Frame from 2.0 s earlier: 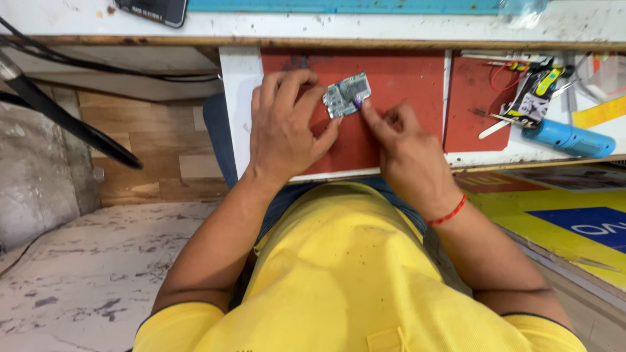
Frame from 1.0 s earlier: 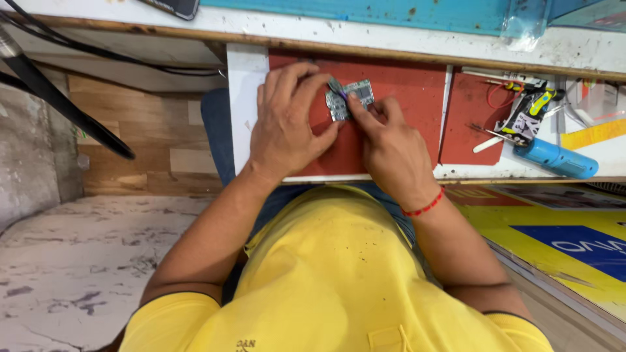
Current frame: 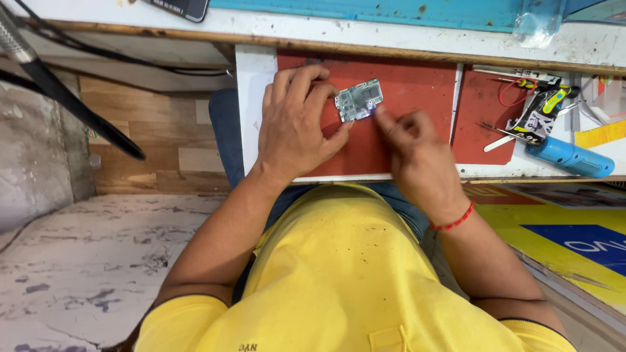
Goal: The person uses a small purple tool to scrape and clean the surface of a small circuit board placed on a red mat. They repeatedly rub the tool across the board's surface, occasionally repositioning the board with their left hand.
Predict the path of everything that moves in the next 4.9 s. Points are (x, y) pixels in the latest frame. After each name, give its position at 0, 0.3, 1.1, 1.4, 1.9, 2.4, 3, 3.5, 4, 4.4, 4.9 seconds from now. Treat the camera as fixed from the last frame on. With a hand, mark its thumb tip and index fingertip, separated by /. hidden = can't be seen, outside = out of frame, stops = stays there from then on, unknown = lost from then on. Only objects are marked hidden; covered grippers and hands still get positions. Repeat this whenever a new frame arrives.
small purple brush: (373, 107) (381, 95) (354, 124) (366, 106) (393, 97) (370, 107) (371, 88) (377, 90) (351, 106) (368, 91) (366, 94)
small green circuit board: (358, 101) (358, 104) (358, 101) (357, 101) (356, 101) (357, 101) (353, 100) (351, 101) (348, 99) stops
left hand: (348, 127)/(332, 97) (349, 129)/(332, 101) (346, 130)/(331, 100) (345, 130)/(330, 100) (344, 127)/(329, 101) (344, 127)/(329, 101) (340, 126)/(329, 94) (338, 125)/(326, 96) (334, 127)/(324, 91) stops
right hand: (401, 141)/(378, 110) (406, 142)/(383, 107) (398, 151)/(370, 118) (395, 142)/(371, 108) (410, 146)/(393, 105) (399, 137)/(380, 105) (394, 137)/(372, 102) (395, 136)/(374, 99) (383, 146)/(362, 108) (385, 141)/(366, 105) (385, 136)/(369, 101)

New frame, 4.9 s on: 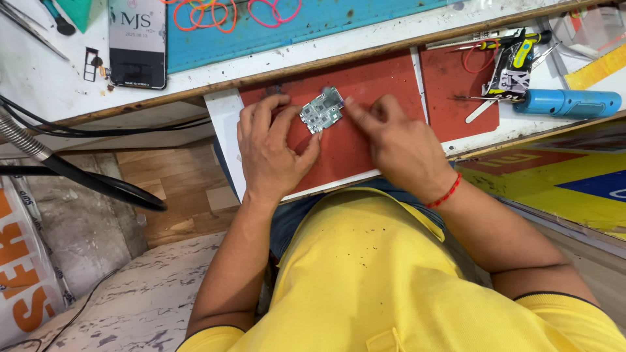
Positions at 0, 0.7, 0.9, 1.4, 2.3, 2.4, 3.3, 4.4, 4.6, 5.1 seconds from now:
small purple brush: (340, 100) (337, 124) (320, 113) (346, 99) (345, 98) (346, 108) (355, 95) (337, 125) (346, 110) (347, 99)
left hand: (316, 137)/(300, 111) (322, 137)/(298, 101) stops
right hand: (370, 134)/(345, 106) (377, 148)/(342, 120) (366, 145)/(330, 117) (373, 136)/(345, 108) (379, 138)/(349, 111) (381, 134)/(353, 107) (386, 134)/(355, 105) (384, 138)/(347, 117) (383, 133)/(353, 109) (376, 133)/(349, 108)

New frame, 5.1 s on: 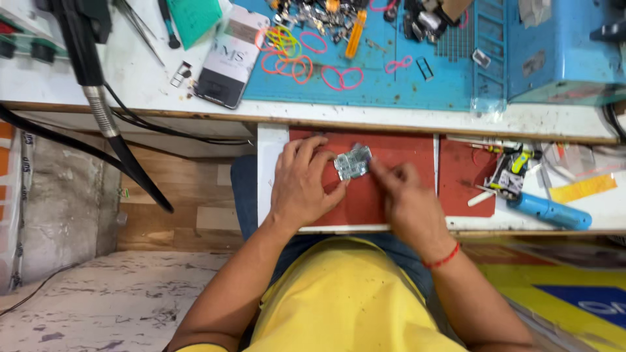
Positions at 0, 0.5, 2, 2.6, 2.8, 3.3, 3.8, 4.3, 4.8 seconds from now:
small purple brush: (368, 159) (386, 139) (358, 166) (356, 169) (365, 168) (368, 168) (367, 163) (380, 156) (382, 158)
small green circuit board: (353, 162) (366, 150) (359, 158) stops
left hand: (342, 186)/(332, 157) (359, 174)/(344, 144) (348, 181)/(333, 154) (347, 182)/(333, 146) (347, 181)/(334, 155) (351, 183)/(337, 158) stops
right hand: (386, 194)/(368, 167) (401, 166)/(384, 146) (385, 193)/(364, 168) (393, 187)/(368, 164) (401, 193)/(375, 165) (398, 189)/(376, 163) (397, 187)/(373, 162) (405, 187)/(384, 161) (403, 189)/(383, 162)

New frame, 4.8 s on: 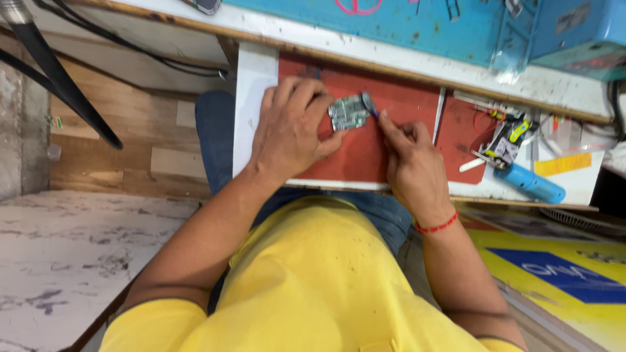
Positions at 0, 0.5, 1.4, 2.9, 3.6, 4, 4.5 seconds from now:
small purple brush: (375, 111) (357, 99) (366, 112) (365, 114) (374, 113) (370, 117) (363, 110)
right hand: (391, 148)/(376, 116) (383, 137)/(364, 105) (387, 150)/(368, 116) (382, 156)/(363, 122) (385, 155)/(370, 122) (388, 159)/(372, 121) (381, 151)/(361, 116)

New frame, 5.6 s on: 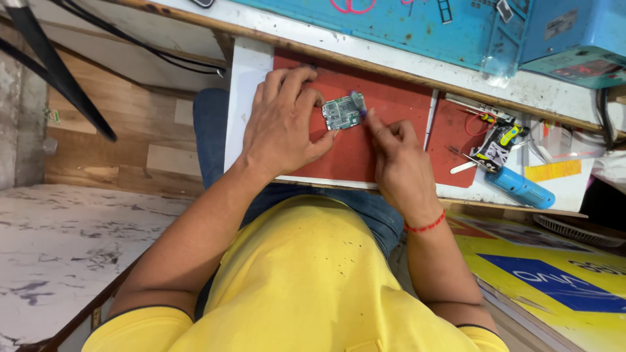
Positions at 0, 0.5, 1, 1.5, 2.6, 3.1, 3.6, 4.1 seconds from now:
small purple brush: (364, 111) (354, 126) (345, 120) (362, 140) (351, 121) (346, 124) (352, 128) (350, 113)
right hand: (377, 152)/(361, 120) (380, 155)/(364, 122) (371, 144)/(356, 112) (382, 168)/(370, 133) (375, 155)/(357, 121) (372, 155)/(358, 120) (374, 165)/(358, 128) (375, 160)/(357, 123)

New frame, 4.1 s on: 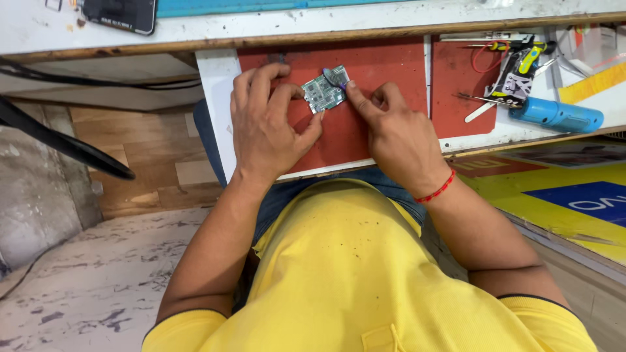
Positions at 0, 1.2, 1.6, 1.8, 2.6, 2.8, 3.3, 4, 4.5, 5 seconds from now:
small purple brush: (342, 85) (352, 72) (330, 100) (329, 103) (326, 102) (321, 105) (329, 98) (345, 72) (347, 70) (350, 76)
left hand: (317, 117)/(298, 99) (322, 110)/(301, 80) (321, 111)/(302, 84) (319, 116)/(302, 84) (316, 115)/(299, 85) (316, 116)/(300, 86) (317, 116)/(301, 86) stops
right hand: (382, 128)/(352, 94) (376, 113)/(346, 82) (377, 118)/(347, 93) (375, 116)/(342, 86) (370, 119)/(341, 89) (368, 118)/(339, 88) (366, 123)/(341, 92) (365, 120)/(341, 90) (370, 113)/(344, 83) (371, 114)/(350, 82)

